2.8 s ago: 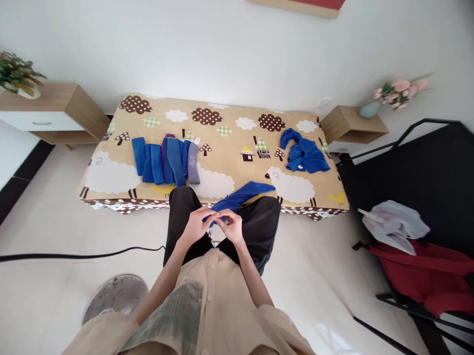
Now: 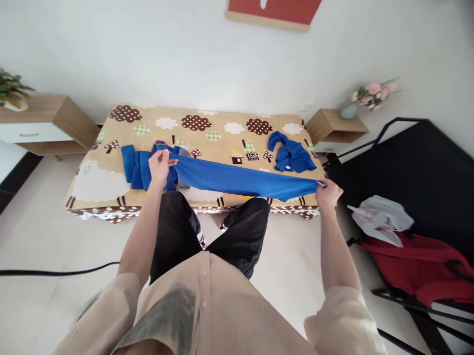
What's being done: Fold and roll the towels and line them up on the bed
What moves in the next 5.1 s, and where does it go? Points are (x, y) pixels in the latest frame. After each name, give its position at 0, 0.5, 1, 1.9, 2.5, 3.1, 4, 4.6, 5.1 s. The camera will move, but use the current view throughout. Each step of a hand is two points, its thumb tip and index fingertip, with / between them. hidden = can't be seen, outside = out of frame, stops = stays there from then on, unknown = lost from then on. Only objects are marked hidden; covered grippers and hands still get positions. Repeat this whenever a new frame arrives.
blue microfiber towel: (243, 181) (240, 167) (238, 148) (237, 174) (237, 177) (234, 181) stops
crumpled blue towels: (293, 155) (293, 155) (293, 155) (293, 155) (293, 155) (294, 148) (284, 145) stops
left hand: (167, 146)/(170, 153) (181, 135)/(181, 143) (183, 142)/(182, 149) (187, 183)/(190, 185) (222, 187)/(221, 188) (220, 191)/(220, 192) stops
right hand: (319, 185)/(315, 181) (308, 164)/(304, 161) (294, 164)/(292, 158) (282, 198)/(279, 195) (284, 186)/(280, 183) (285, 159)/(290, 150) (265, 164)/(269, 160) (274, 185)/(278, 180) (271, 175)/(276, 170)

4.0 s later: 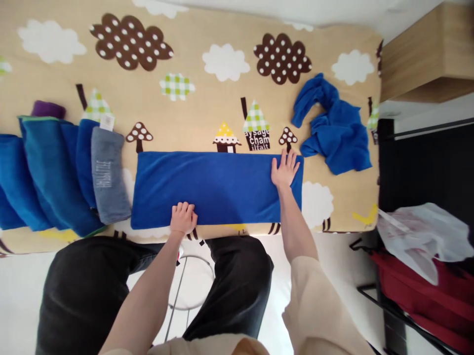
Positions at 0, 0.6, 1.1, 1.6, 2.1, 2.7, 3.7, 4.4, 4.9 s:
blue microfiber towel: (218, 188) (216, 188) (216, 188) (216, 186) (224, 191) (228, 191) (225, 191) (224, 190) (221, 192)
rolled grey towel: (109, 175) (109, 175) (109, 175) (109, 175) (109, 175) (109, 175) (92, 169) (95, 168) (93, 173)
left hand: (192, 211)/(193, 209) (192, 210)/(193, 208) (193, 211)/(194, 209) (193, 211)/(194, 209) (194, 213)/(194, 210) (194, 212)/(194, 210) (104, 196)/(110, 175) (123, 164)/(126, 154) (141, 154)/(141, 154)
right hand: (276, 158)/(285, 148) (285, 201)/(292, 190) (283, 185)/(293, 174) (282, 164)/(293, 156) (246, 206)/(253, 191) stops

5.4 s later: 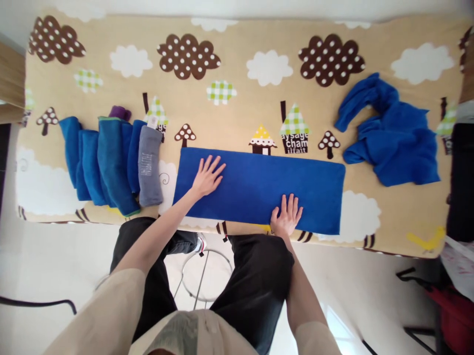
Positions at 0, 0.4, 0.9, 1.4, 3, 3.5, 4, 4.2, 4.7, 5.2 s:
left hand: (219, 175)/(223, 163) (193, 161)/(188, 146) (177, 209)/(169, 198) (194, 292)/(196, 290) (199, 281)/(199, 277) (201, 277)/(204, 275) (251, 177)/(251, 173) (258, 158)/(252, 158) (264, 156)/(258, 156) (264, 151)/(263, 155)
right hand: (278, 210)/(283, 195) (278, 210)/(284, 195) (293, 217)/(305, 208) (312, 290)/(309, 271) (265, 304)/(274, 280) (250, 241)/(251, 240) (251, 219)/(248, 217) (251, 218)/(247, 215) (252, 219)/(248, 216) (253, 222)/(249, 219)

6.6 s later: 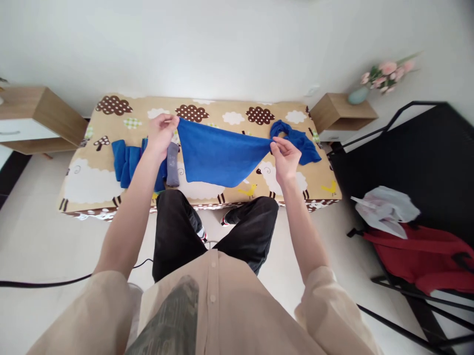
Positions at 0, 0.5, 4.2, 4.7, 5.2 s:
blue microfiber towel: (219, 155) (218, 170) (218, 176) stops
left hand: (181, 115)/(177, 121) (179, 153)/(176, 155) (201, 160)/(201, 163) (201, 156)/(200, 156) (201, 154)/(200, 155)
right hand: (271, 140)/(271, 139) (263, 166)/(264, 164) (237, 167)/(239, 167) (235, 154)/(237, 158) (237, 155)/(238, 155)

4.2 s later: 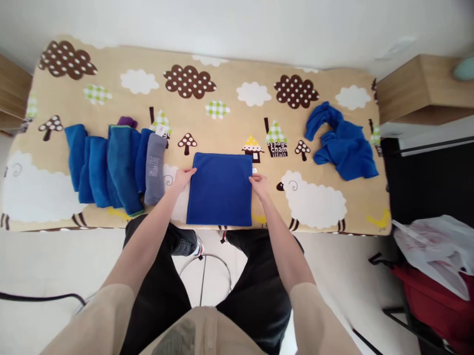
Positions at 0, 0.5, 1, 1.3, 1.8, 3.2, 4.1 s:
left hand: (197, 165)/(196, 167) (198, 155)/(197, 155) (199, 152)/(197, 153) (201, 150)/(197, 150) (216, 162)/(213, 149) (187, 221)/(189, 210) (190, 221)/(189, 216)
right hand: (249, 177)/(251, 176) (249, 157)/(250, 161) (251, 155)/(252, 155) (251, 152)/(252, 154) (232, 166)/(236, 155) (250, 218)/(250, 216) (245, 222)/(246, 213)

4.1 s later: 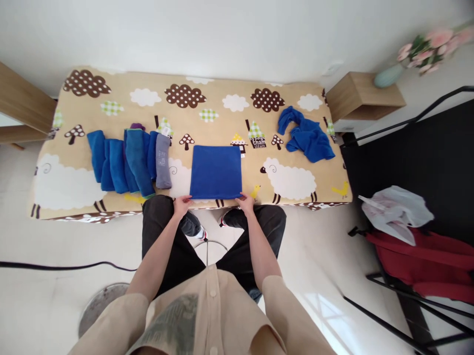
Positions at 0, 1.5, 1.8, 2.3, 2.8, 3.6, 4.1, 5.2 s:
left hand: (193, 200)/(192, 197) (195, 190)/(193, 190) (192, 192)/(191, 190) (192, 195)/(192, 195) stops

